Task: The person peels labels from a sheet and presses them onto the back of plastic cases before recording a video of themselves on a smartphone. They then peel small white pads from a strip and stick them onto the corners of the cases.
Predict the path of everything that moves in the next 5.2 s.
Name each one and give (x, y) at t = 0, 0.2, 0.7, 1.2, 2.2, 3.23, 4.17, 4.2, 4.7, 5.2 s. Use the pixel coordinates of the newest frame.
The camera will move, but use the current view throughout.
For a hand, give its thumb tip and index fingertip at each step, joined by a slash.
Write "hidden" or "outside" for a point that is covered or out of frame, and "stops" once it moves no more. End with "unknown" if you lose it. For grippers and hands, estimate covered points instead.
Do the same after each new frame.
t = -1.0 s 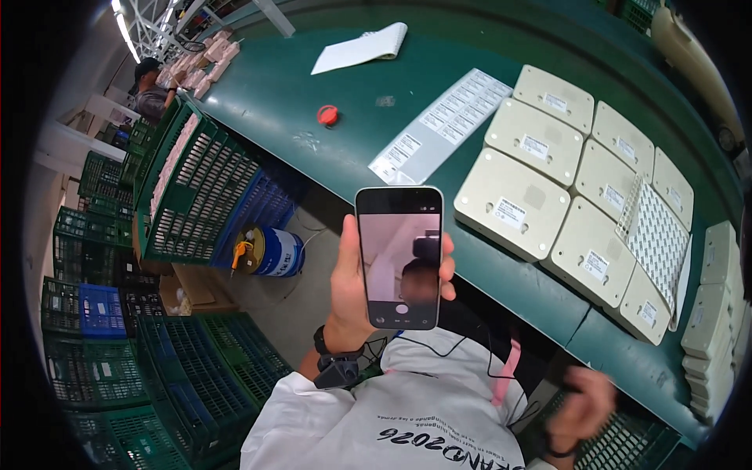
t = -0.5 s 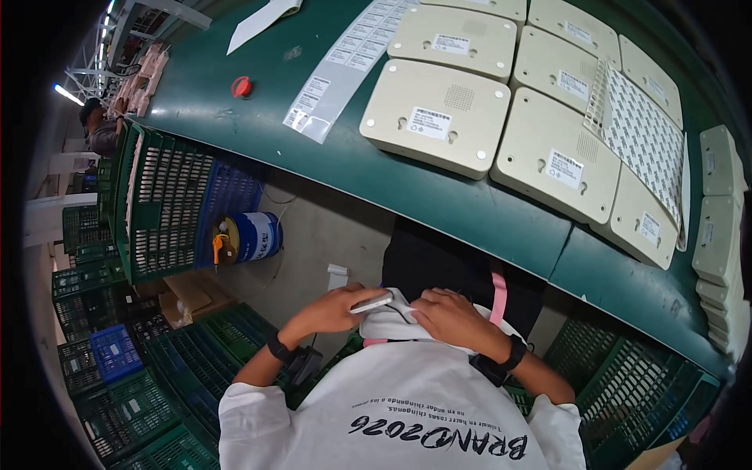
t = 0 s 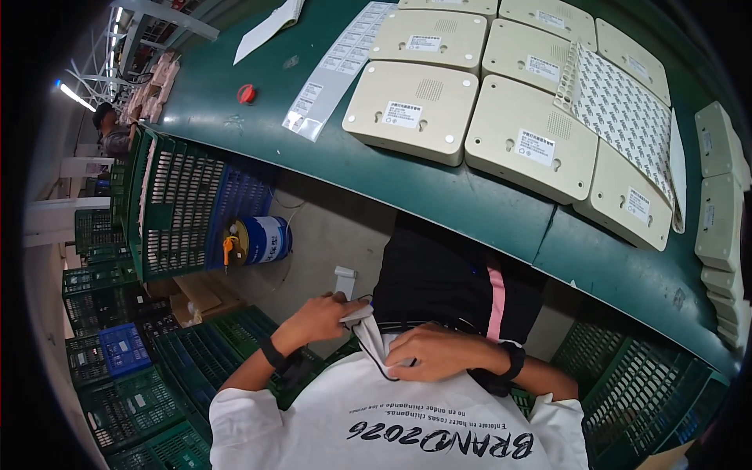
smartphone: (356, 314) (363, 278) (364, 307) (365, 288) hidden hidden hidden hidden hidden hidden
folded sheet of white adhesive pads: (624, 120) (624, 120) (624, 120) (624, 120) (631, 134) (358, 222) (423, 223) (427, 221) (430, 215) (411, 208)
left hand: (345, 321)/(375, 300) (370, 302)/(387, 290) (352, 336)/(370, 303) (403, 297)/(404, 263) (432, 278)/(450, 261) (302, 223)/(309, 173) (400, 218)/(409, 175) (407, 216)/(415, 175) (447, 220)/(443, 194) (429, 216)/(425, 191)
right hand: (393, 372)/(396, 368) (395, 347)/(403, 349) (394, 300)/(407, 298) (413, 301)/(423, 305) (685, 239)/(695, 205) (341, 205)/(321, 114) (463, 217)/(477, 186) (466, 223)/(480, 193) (467, 216)/(461, 191) (454, 216)/(446, 190)

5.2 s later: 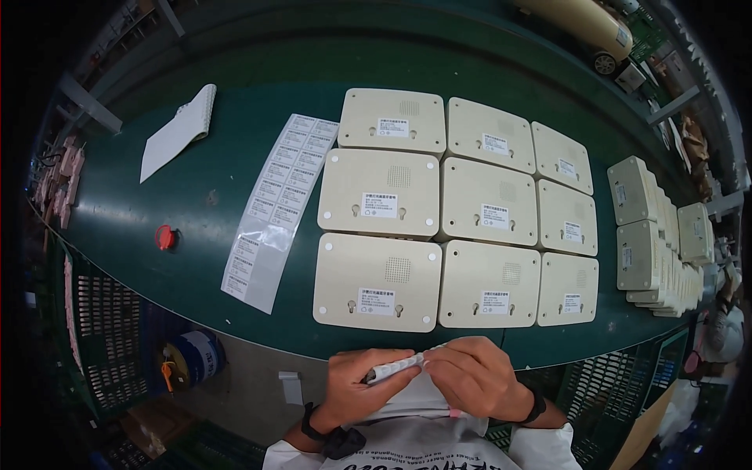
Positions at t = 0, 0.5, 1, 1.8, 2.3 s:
folded sheet of white adhesive pads: (405, 376) (417, 363) (421, 366) stops
small round white pad: hidden (509, 216) (469, 221) (457, 227) (458, 226)
left hand: (417, 371)/(409, 353) (404, 360)/(395, 342) (407, 365)/(399, 345) (410, 367)/(402, 345) (410, 368)/(404, 346)
right hand: (438, 367)/(436, 361) (505, 237)/(514, 217) (463, 228)/(470, 214) (484, 252)/(469, 228) (475, 172)/(474, 174)

